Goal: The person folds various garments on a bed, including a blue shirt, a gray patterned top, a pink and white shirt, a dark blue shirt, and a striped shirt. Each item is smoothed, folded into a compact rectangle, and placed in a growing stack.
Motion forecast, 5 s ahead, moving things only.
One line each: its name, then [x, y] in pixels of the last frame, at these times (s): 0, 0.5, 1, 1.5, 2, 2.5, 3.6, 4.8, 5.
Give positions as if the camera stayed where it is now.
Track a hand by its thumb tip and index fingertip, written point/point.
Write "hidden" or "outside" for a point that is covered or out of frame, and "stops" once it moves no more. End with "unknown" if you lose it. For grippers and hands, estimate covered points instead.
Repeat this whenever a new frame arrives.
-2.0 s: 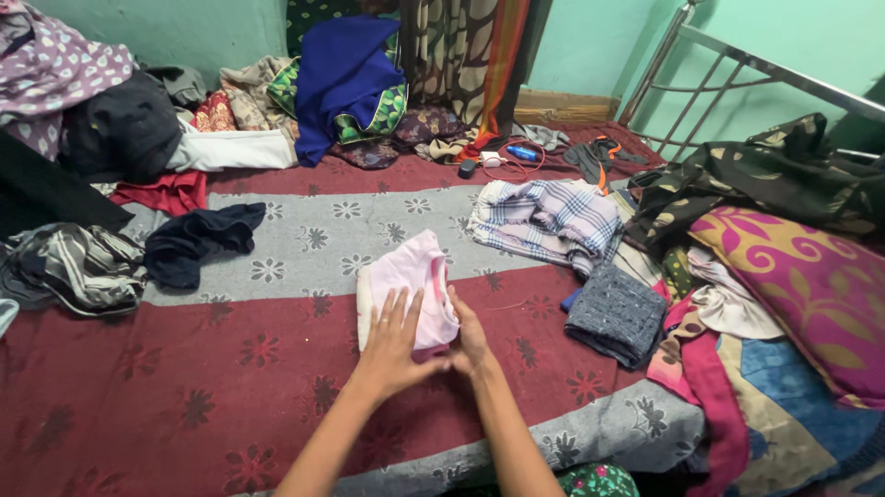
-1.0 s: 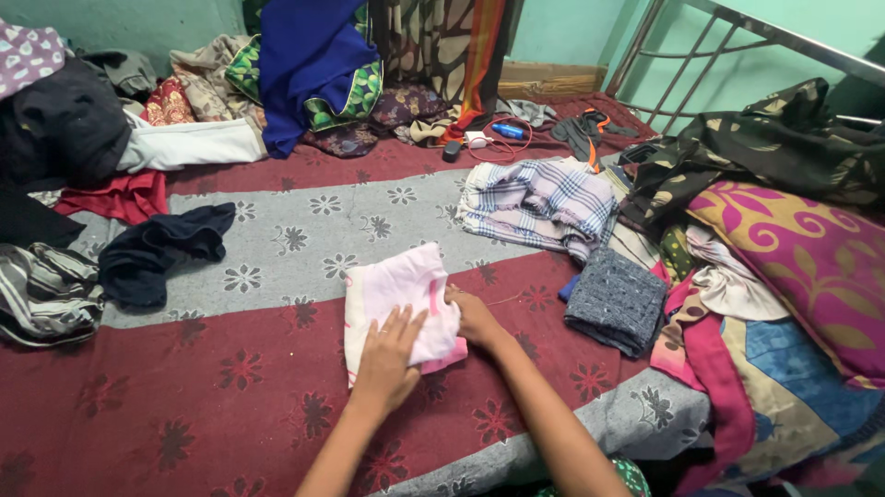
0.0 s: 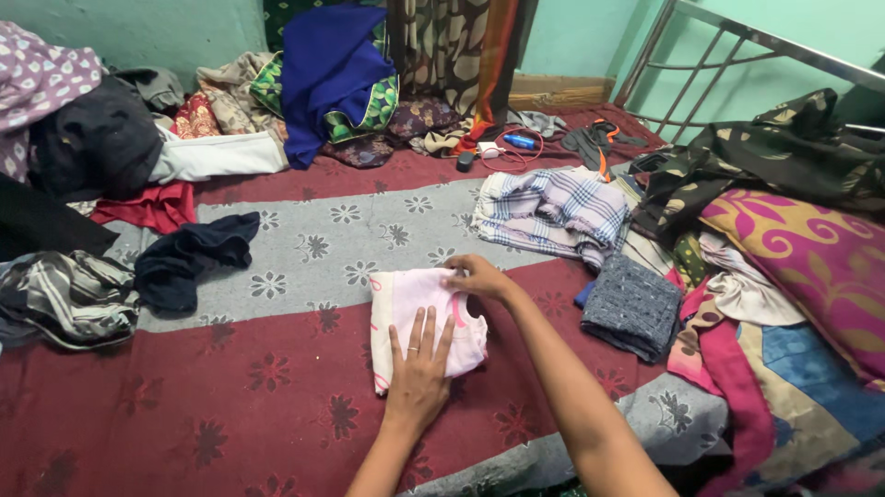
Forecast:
left hand: [444, 370]/[449, 318] [460, 368]/[468, 321] [476, 361]/[481, 331] [422, 341]/[403, 313] [425, 345]/[393, 301] [403, 366]/[372, 329] [412, 373]/[366, 327] [415, 371]/[373, 326] [412, 370]/[373, 327]
right hand: [442, 280]/[439, 267] [440, 270]/[439, 271] [470, 273]/[467, 262] [398, 310]/[388, 285] [402, 303]/[407, 271] [454, 282]/[451, 266] [421, 312]/[421, 315] [485, 235]/[489, 226] [485, 279]/[477, 253]

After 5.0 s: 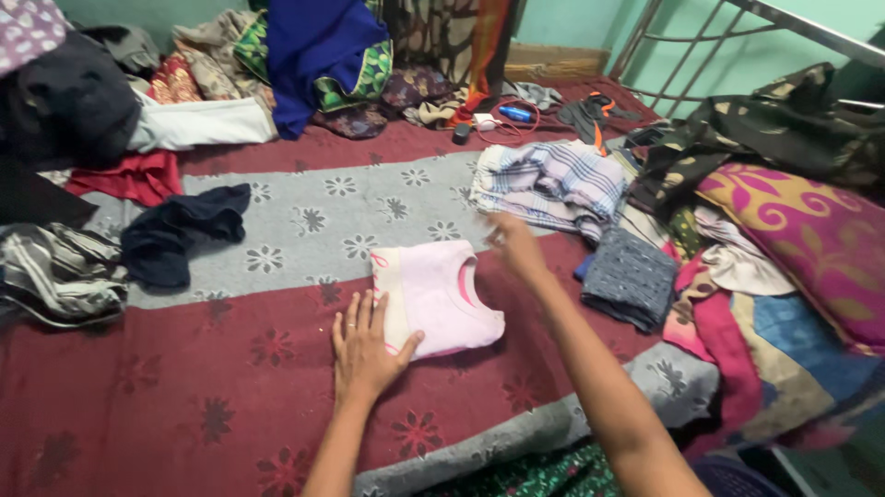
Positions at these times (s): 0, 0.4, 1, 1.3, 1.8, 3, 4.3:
pink and white shirt: [433, 297] [429, 301] [434, 294] [437, 298] [660, 226] [642, 262] [647, 276]
dark navy garment: [180, 232] [180, 232] [180, 232] [180, 232] [180, 232] [180, 232] [212, 240]
left hand: [422, 337]/[381, 295] [422, 337]/[384, 297] [417, 327]/[383, 292] [403, 311]/[367, 289] [580, 296]/[551, 250] [574, 335]/[564, 301] [232, 334]/[141, 298]
right hand: [490, 248]/[482, 222] [430, 310]/[430, 307] [458, 293]/[486, 304] [453, 299]/[464, 302] [671, 248]/[666, 233] [626, 268]/[634, 249] [240, 216]/[255, 208]

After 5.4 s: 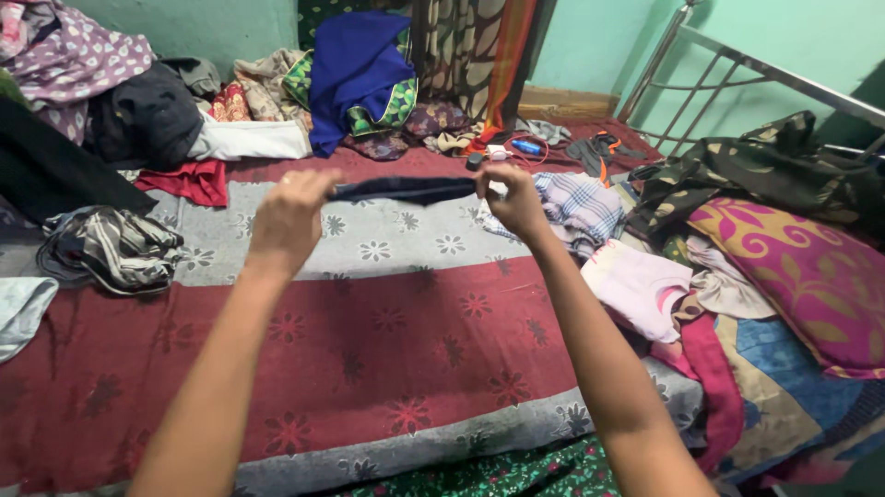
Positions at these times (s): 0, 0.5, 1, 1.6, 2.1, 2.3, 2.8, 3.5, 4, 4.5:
dark navy garment: [404, 189] [367, 281] [364, 272] [365, 281] [370, 288] [375, 291] [382, 249] [375, 252] [367, 279] [370, 276]
left hand: [317, 205]/[335, 188] [354, 320]/[367, 298] [406, 321]/[406, 299] [409, 338]/[416, 309] [439, 344]/[437, 310] [442, 314]/[446, 301] [286, 199]/[301, 196] [294, 289]/[320, 273] [403, 344]/[410, 305] [408, 327]/[410, 297]
right hand: [490, 198]/[483, 195] [482, 269]/[465, 267] [351, 282]/[331, 283] [342, 244]/[334, 215] [455, 268]/[455, 250] [453, 285]/[431, 254] [451, 198]/[450, 196] [452, 296]/[426, 290] [350, 292]/[332, 280] [353, 266]/[337, 255]

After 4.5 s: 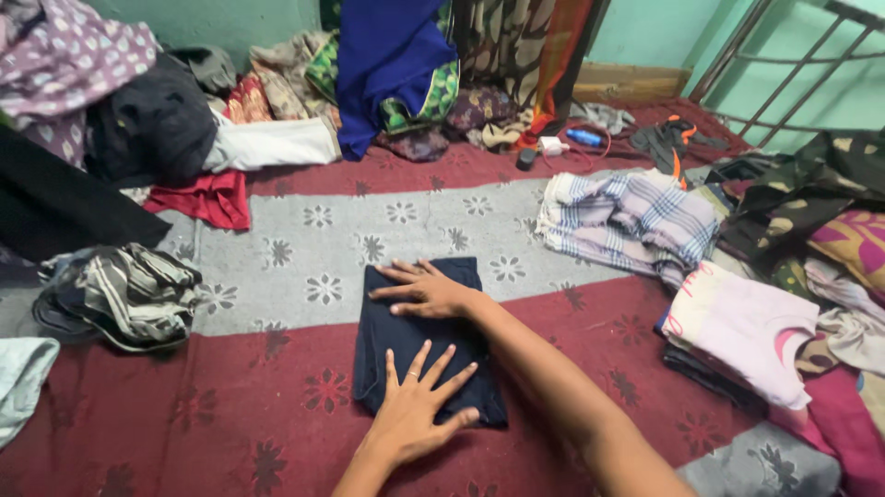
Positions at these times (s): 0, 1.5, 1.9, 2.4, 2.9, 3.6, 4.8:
pink and white shirt: [743, 329] [743, 329] [743, 329] [743, 329] [743, 329] [742, 326] [828, 172]
gray patterned top: [708, 378] [708, 378] [708, 378] [708, 378] [708, 378] [676, 362] [766, 225]
dark navy garment: [423, 340] [434, 391] [438, 387] [429, 383] [437, 372] [402, 366] [431, 376]
left hand: [472, 409]/[472, 365] [350, 419]/[377, 395] [389, 379]/[398, 342] [408, 388]/[396, 342] [405, 359]/[366, 325] [367, 352]/[328, 343] [667, 414]/[648, 367]
right hand: [398, 313]/[379, 298] [521, 434]/[501, 425] [418, 383]/[410, 349] [450, 386]/[469, 343] [468, 373]/[480, 333] [676, 378]/[703, 318] [826, 222]/[825, 204]

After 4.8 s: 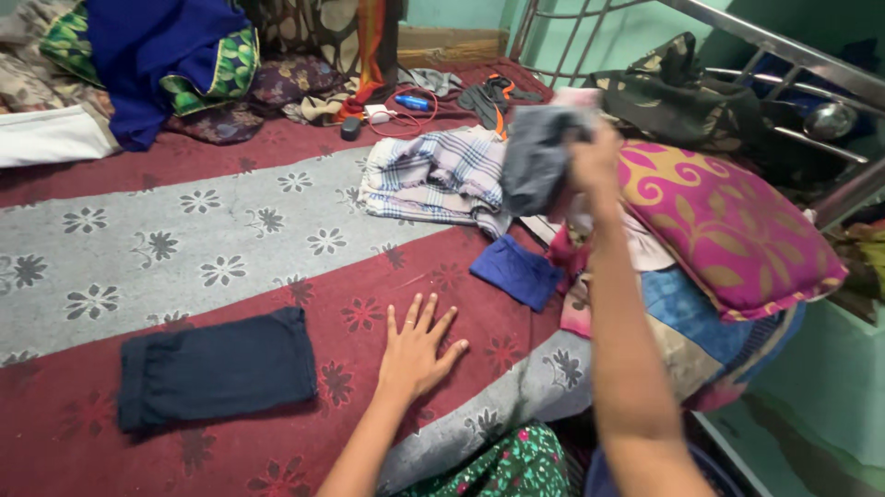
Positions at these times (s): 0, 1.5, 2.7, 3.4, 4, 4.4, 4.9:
pink and white shirt: [575, 105] [412, 205] stops
gray patterned top: [536, 159] [418, 265] stops
dark navy garment: [217, 369] [261, 355] [258, 341] [530, 238] [517, 262] [505, 262] [521, 267]
left hand: [466, 345]/[452, 307] [281, 357]/[258, 341] [232, 357]/[207, 365] [498, 297]/[483, 278] [508, 335]/[497, 295] [502, 344]/[491, 305] [226, 399]/[204, 358]
right hand: [572, 148]/[571, 133] [194, 470]/[228, 398] [247, 397]/[252, 346] [529, 247]/[537, 236] [553, 300]/[516, 269] [504, 267]/[499, 238] [236, 375]/[220, 337]

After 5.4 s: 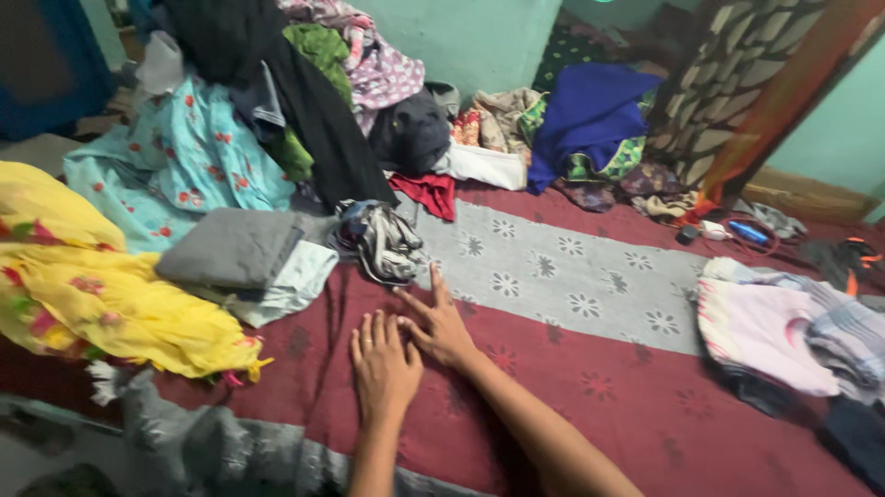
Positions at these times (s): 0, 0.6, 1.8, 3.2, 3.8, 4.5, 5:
black and white striped garment: [380, 240] [578, 288] [636, 413] [609, 389] [588, 385] [617, 339] [667, 327]
left hand: [410, 344]/[391, 314] [410, 339]/[388, 315] [585, 316]/[581, 299] [501, 276]/[530, 264] [477, 316]/[473, 320] [584, 204]/[590, 189] [697, 173]/[692, 179]
right hand: [406, 323]/[404, 291] [672, 275]/[677, 267] [715, 305]/[712, 294] [664, 396]/[648, 381] [586, 373]/[596, 352] [702, 362]/[679, 340] [705, 336]/[709, 348]

